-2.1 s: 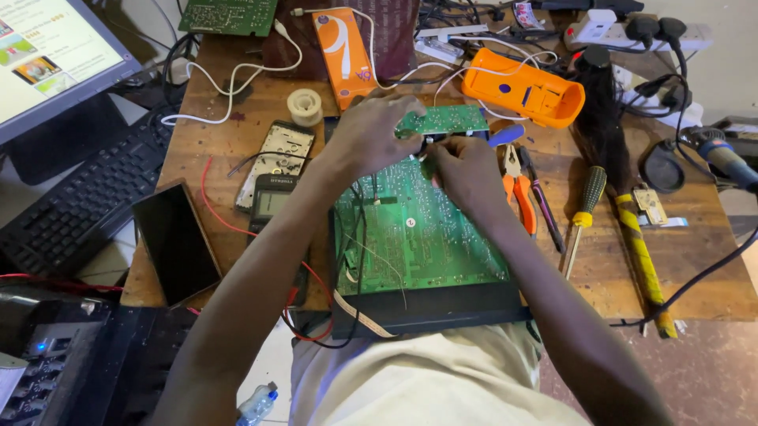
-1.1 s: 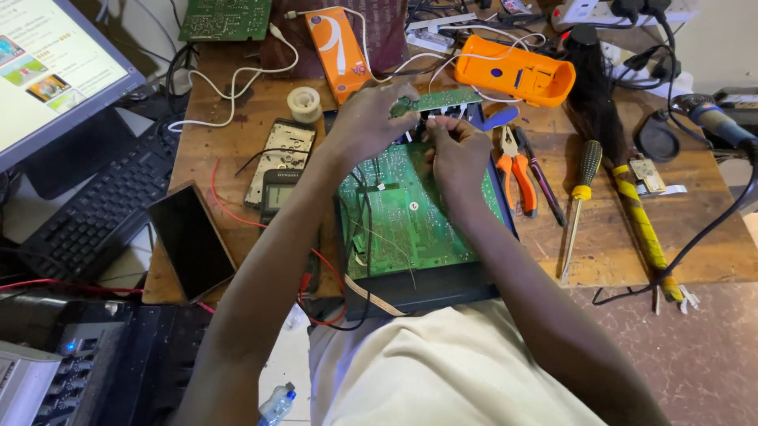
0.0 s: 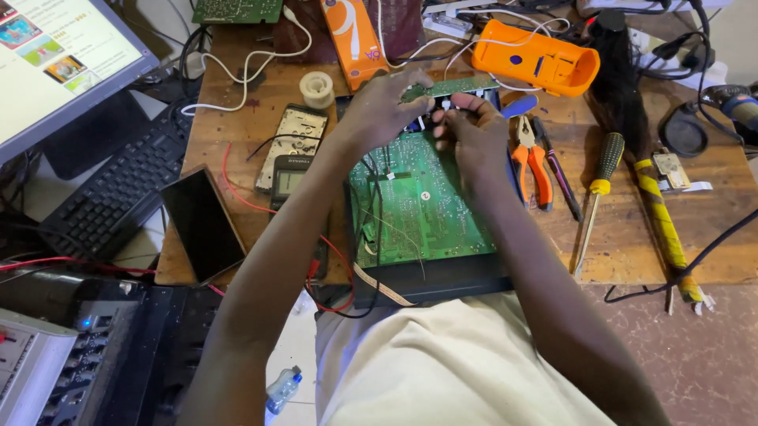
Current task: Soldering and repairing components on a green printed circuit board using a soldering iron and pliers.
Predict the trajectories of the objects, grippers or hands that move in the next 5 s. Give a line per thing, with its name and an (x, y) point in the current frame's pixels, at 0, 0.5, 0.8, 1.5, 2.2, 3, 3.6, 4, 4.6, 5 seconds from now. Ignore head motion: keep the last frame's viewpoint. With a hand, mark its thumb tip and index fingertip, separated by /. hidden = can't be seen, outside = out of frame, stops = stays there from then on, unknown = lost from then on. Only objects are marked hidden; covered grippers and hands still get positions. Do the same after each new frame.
narrow green circuit board: (441, 88) (439, 89) (438, 90) (436, 88) (443, 91) (455, 89) (458, 93) (451, 92) (451, 92) (445, 89)
small white wire connector: (445, 104) (472, 131) (470, 134) (440, 99) (442, 105) (451, 106) (451, 116) (450, 114) (449, 111) (446, 109)
left hand: (430, 100)/(432, 88) (429, 101)/(430, 87) (429, 102)/(431, 86) (428, 95)/(432, 89) (433, 107)/(435, 85) (441, 110)/(453, 96) (448, 112)/(444, 109) (442, 119)/(444, 105) (432, 121)/(446, 80) (435, 109)/(441, 85)
right hand: (450, 114)/(453, 98) (479, 133)/(464, 121) (472, 136)/(462, 125) (443, 102)/(447, 98) (448, 106)/(474, 106) (456, 109)/(474, 99) (445, 119)/(441, 128) (452, 117)/(444, 123) (452, 111)/(440, 127) (442, 114)/(444, 137)

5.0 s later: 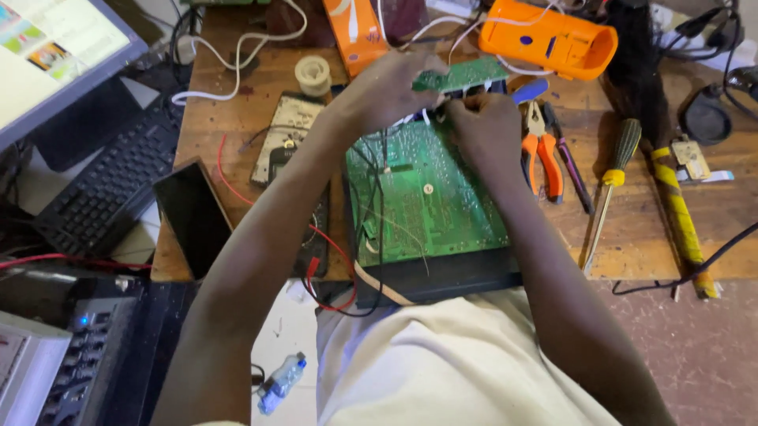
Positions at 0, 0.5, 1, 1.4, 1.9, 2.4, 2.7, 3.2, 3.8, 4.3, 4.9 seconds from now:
left hand: (440, 99)/(447, 72) (438, 104)/(445, 68) (437, 93)/(444, 69) (441, 85)/(456, 84) (437, 82)/(448, 78) (437, 86)/(447, 77) (436, 80)/(417, 102) (436, 84)/(423, 110) (438, 98)/(454, 83) (436, 96)/(450, 83) (438, 86)/(449, 78)
right hand: (448, 104)/(450, 128) (446, 102)/(454, 130) (447, 94)/(454, 121) (445, 87)/(445, 116) (445, 93)/(443, 115) (443, 94)/(448, 125) (443, 93)/(439, 114) (444, 94)/(439, 108) (445, 96)/(452, 124) (447, 104)/(449, 120) (443, 91)/(440, 115)

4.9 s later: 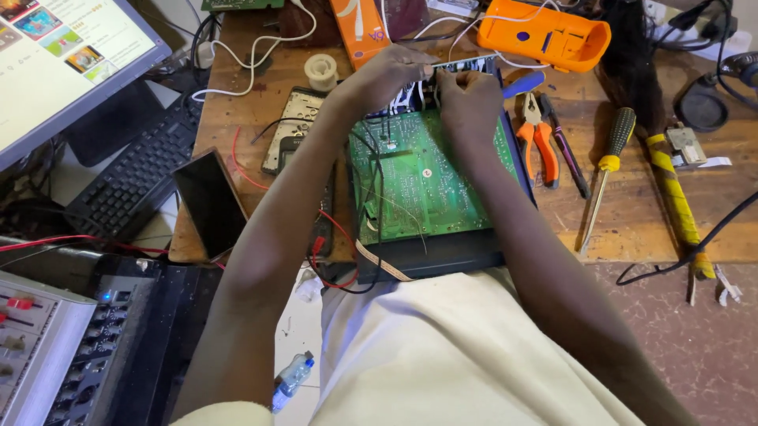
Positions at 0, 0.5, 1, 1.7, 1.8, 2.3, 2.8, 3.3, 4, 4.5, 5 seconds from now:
narrow green circuit board: (442, 65) (441, 64) (440, 65) (440, 62) (440, 60) (440, 59) (438, 53) (439, 52) (447, 50) stops
small white wire connector: hidden hidden hidden (442, 78) (443, 76) (444, 67) (441, 59) stops
left hand: (434, 66)/(446, 61) (435, 66)/(436, 85) (427, 68)/(432, 83) (431, 62)/(423, 82) (433, 57)/(434, 77) (429, 59)/(429, 77) (433, 52)/(441, 53) (432, 57)/(441, 58) (432, 57)/(445, 41) (437, 53)/(446, 55) (433, 56)/(442, 56)
right hand: (440, 73)/(437, 94) (438, 71)/(435, 89) (440, 73)/(449, 95) (443, 91)/(444, 80) (438, 92)/(443, 75) (439, 73)/(440, 72) (434, 71)/(438, 65) (438, 71)/(441, 65) (443, 69)/(467, 56) (445, 66)/(475, 53) (445, 67)/(474, 57)

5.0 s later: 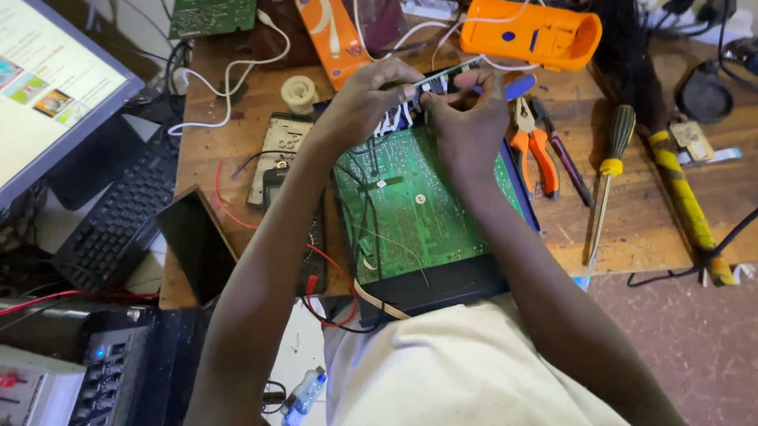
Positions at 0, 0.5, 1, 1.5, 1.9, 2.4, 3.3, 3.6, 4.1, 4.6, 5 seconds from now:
small white wire connector: (425, 88) (425, 89) (426, 88) (424, 90) (425, 89) (425, 89) (426, 89) (425, 89) (426, 93) (429, 108) (429, 106)
left hand: (413, 88)/(423, 84) (415, 90)/(424, 86) (415, 87)/(423, 82) (415, 88)/(424, 84) (415, 89)/(423, 84) (414, 89)/(422, 84) (414, 90)/(423, 86) (415, 91)/(424, 86) (415, 92)/(423, 84) (421, 109)/(422, 105) (424, 109)/(421, 103)
right hand: (427, 97)/(456, 87) (424, 99)/(455, 84) (425, 97)/(460, 85) (424, 98)/(457, 85) (424, 99)/(457, 85) (424, 97)/(456, 84) (422, 97)/(457, 82) (424, 97)/(454, 79) (434, 103)/(451, 87) (430, 114)/(431, 107) (430, 109)/(429, 105)

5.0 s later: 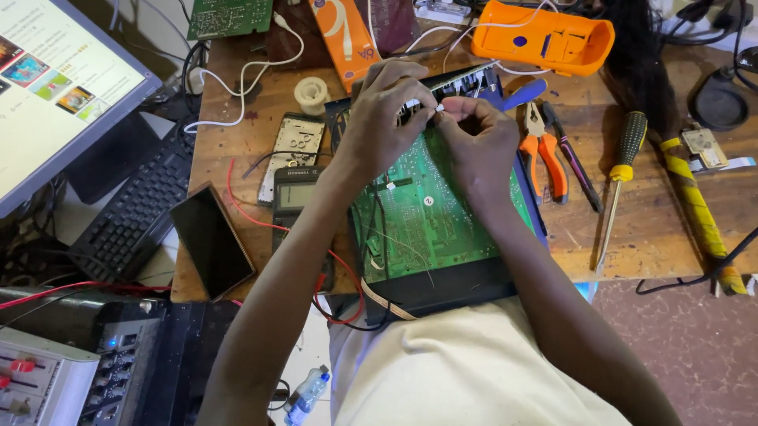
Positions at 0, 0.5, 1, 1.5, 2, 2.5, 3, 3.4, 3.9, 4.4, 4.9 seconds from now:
left hand: (434, 111)/(431, 105) (431, 114)/(428, 107) (431, 114)/(427, 105) (432, 110)/(426, 109) (433, 113)/(422, 113) (429, 114)/(421, 114) (431, 115)/(422, 116) (434, 114)/(423, 115) (439, 117)/(421, 114) (419, 105)/(428, 93) (420, 93)/(427, 92)
right hand: (440, 111)/(440, 106) (441, 114)/(437, 110) (440, 113)/(435, 109) (437, 114)/(435, 109) (435, 115)/(430, 118) (436, 116)/(431, 125) (438, 117)/(433, 124) (440, 115)/(435, 119) stops

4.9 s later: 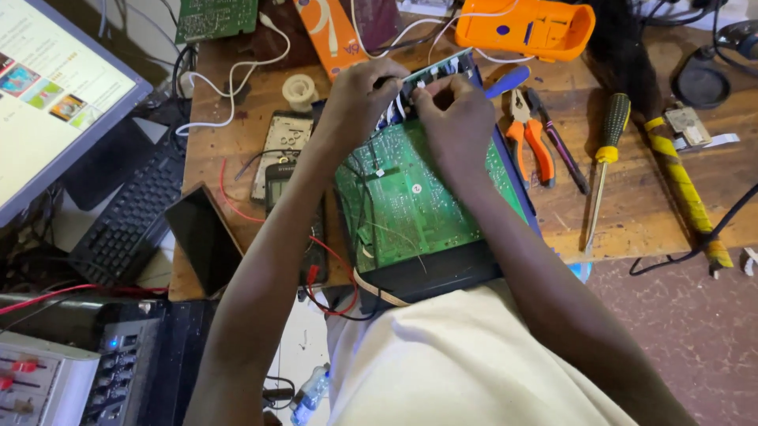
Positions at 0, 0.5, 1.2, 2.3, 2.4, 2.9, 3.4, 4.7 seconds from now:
left hand: (403, 80)/(410, 79) (406, 84)/(412, 74) (406, 88)/(414, 78) (408, 83)/(416, 84) (406, 83)/(416, 86) (410, 87)/(416, 79) (413, 92)/(417, 82) (422, 89)/(419, 82)
right hand: (420, 90)/(420, 101) (421, 89)/(420, 90) (421, 91)/(441, 79) (419, 87)/(442, 75) (420, 87)/(444, 74) (425, 88)/(446, 74) (427, 87)/(445, 76) (434, 98)/(447, 82)

